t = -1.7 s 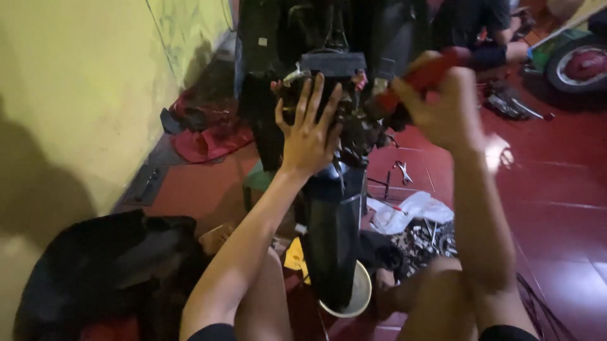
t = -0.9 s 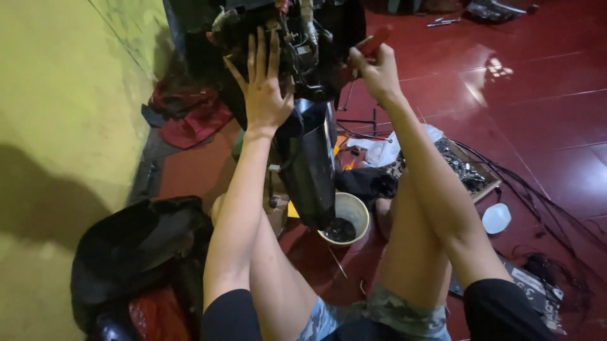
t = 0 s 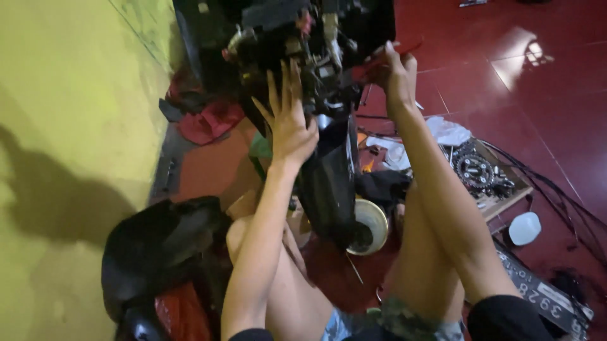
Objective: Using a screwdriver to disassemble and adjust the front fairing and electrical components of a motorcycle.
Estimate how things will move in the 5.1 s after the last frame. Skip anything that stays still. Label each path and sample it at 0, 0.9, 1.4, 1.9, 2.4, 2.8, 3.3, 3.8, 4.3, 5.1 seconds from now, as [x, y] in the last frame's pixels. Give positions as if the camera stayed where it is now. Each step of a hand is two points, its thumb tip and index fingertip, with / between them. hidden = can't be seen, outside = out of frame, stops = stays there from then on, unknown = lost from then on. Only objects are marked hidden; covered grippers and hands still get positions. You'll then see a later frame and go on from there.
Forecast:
red-handled paintbrush: [372, 66] [373, 115] [367, 120] [374, 122] [381, 129] [381, 129] [376, 106] [366, 103] [371, 100] [375, 108]
left hand: [312, 118]/[294, 68] [306, 150]/[298, 111] [318, 169]/[297, 126] [345, 160]/[305, 122] [349, 177]/[334, 154] [353, 180]/[339, 154] [348, 163]/[338, 140] [349, 162]/[330, 148] [334, 157]/[328, 152] [327, 156]/[326, 141]
right hand: [391, 46]/[378, 54] [361, 116]/[360, 114] [357, 124]/[353, 118] [361, 123]/[361, 112] [370, 137]/[367, 126] [364, 131]/[370, 128] [367, 118]/[365, 105] [353, 110]/[354, 104] [358, 102]/[358, 102] [363, 113]/[365, 110]

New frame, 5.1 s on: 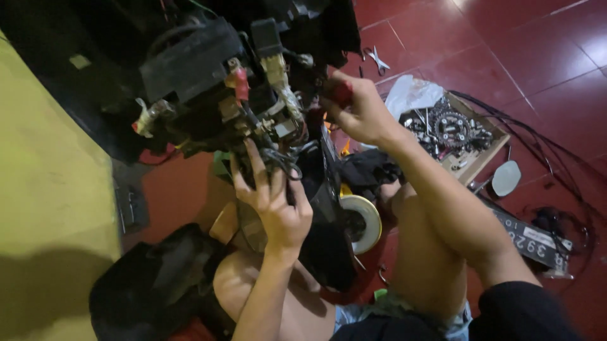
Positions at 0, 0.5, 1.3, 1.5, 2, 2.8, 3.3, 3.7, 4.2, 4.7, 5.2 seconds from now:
red-handled paintbrush: [337, 93] [338, 97] [349, 86] [347, 81] [331, 100] [357, 57] [359, 61] [359, 83] [358, 68] [378, 65] [430, 85]
left hand: [293, 171]/[287, 153] [289, 175]/[264, 157] [292, 176]/[264, 152] [292, 175]/[263, 152] [286, 171]/[268, 150] [288, 175]/[269, 152] [290, 179]/[268, 158] [289, 176]/[267, 158] [296, 174]/[256, 158] [302, 172]/[267, 153] [261, 190]/[246, 183]
right hand: [323, 101]/[325, 98] [329, 111]/[329, 105] [337, 99]/[340, 84] [332, 89]/[336, 78] [315, 113]/[316, 108] [352, 62]/[353, 59] [354, 64]/[358, 62] [347, 76]/[355, 77] [362, 71]/[368, 69] [383, 58]/[390, 57] [442, 148]/[420, 147]

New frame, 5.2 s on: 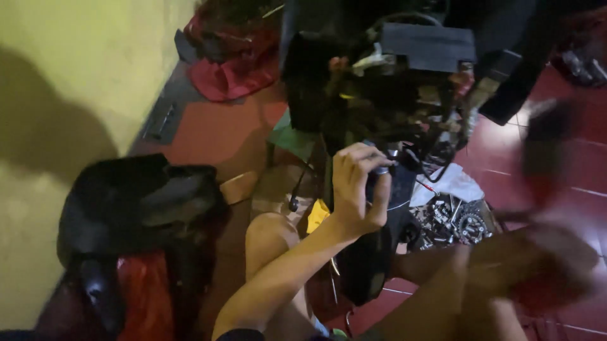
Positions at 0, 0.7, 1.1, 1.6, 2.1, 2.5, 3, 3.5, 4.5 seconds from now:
red-handled paintbrush: [543, 180] [307, 80] [304, 80] [298, 48] [287, 74] [295, 69] [288, 81] outside outside
left hand: [388, 175]/[388, 162] [296, 125]/[295, 122] [265, 74]/[265, 63] [278, 81]/[277, 56] [257, 89]/[249, 80] [255, 88]/[251, 77] [274, 79]/[270, 72] [265, 77]/[260, 63] [355, 95]/[325, 52]
right hand: [521, 236]/[495, 225] [303, 105]/[297, 97] [300, 89]/[291, 86] [290, 72]/[283, 68] [281, 95]/[276, 93] [287, 91]/[282, 90] [279, 100]/[275, 93] outside outside

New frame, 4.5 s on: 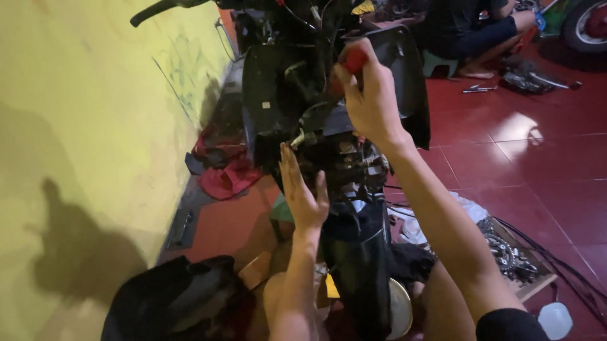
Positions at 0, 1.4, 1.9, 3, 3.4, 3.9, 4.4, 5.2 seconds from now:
red-handled paintbrush: [343, 72] [385, 102] [379, 97] [382, 106] [392, 93] [396, 97] [387, 95] [365, 124]
left hand: [323, 171]/[291, 150] [319, 182]/[299, 158] stops
right hand: [342, 72]/[343, 57] [388, 98]/[392, 92] [388, 103]/[384, 88] [385, 109]/[392, 94] [401, 99]/[408, 81] [399, 92]/[411, 86] [395, 105]/[399, 86] [360, 130]/[361, 117]

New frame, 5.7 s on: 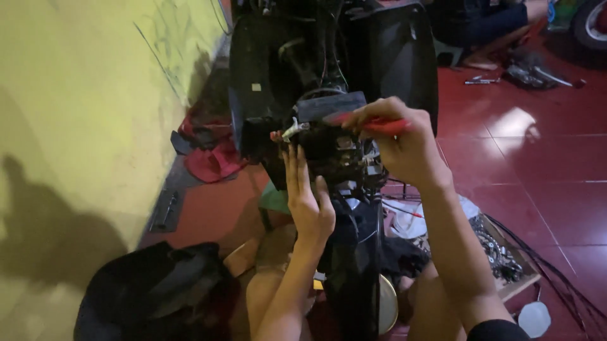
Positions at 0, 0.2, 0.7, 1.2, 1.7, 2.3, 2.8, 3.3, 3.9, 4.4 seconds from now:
red-handled paintbrush: [362, 122] [374, 112] [378, 143] [373, 147] [367, 152] [378, 72] outside [390, 51] outside outside
motorcycle handlebar with instrument panel: hidden hidden hidden hidden hidden hidden outside outside outside [354, 11]
left hand: [318, 176]/[301, 148] [319, 178]/[301, 152] [325, 188]/[306, 160] [325, 195]/[309, 164] [321, 207]/[318, 182] unknown
right hand: [365, 122]/[356, 123] [380, 121]/[364, 109] [374, 140]/[374, 143] [373, 160]/[368, 149] [371, 160]/[365, 150] [420, 75]/[415, 84] [386, 5]/outside [383, 50]/[378, 46] outside outside

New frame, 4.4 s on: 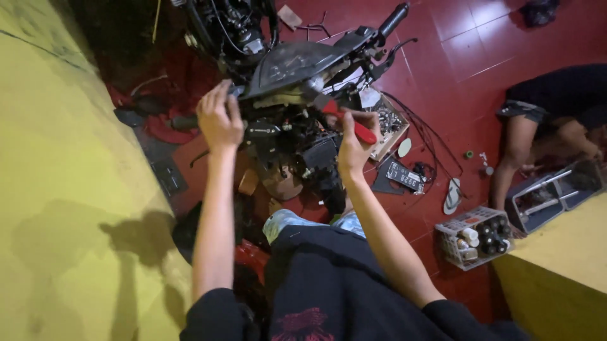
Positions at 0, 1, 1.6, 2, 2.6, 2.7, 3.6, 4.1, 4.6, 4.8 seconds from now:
red-handled paintbrush: [340, 114] [323, 96] [300, 104] [313, 103] [317, 104] [322, 99] [311, 101] [347, 74] [344, 69] [353, 66]
motorcycle handlebar with instrument panel: [294, 68] [293, 41] [293, 47] [288, 53] [276, 59] [279, 49] [288, 31] [290, 37] [293, 44] [295, 46]
left hand: [232, 97]/[230, 83] [235, 71]/[225, 77] [232, 76]/[226, 73] [225, 81]/[221, 79] [209, 90]/[208, 89] [209, 86]/[209, 85] [269, 45]/[271, 37] [269, 50]/[268, 44] [270, 57]/[265, 44] [277, 58]/[269, 45]
right hand: [349, 112]/[349, 115] [326, 90]/[327, 93] [296, 97]/[299, 99] [304, 102]/[307, 99] [312, 105]/[312, 102] [325, 105]/[321, 101] [324, 97]/[321, 98] [343, 72]/[340, 72] [344, 66]/[338, 65] [353, 63]/[347, 61]

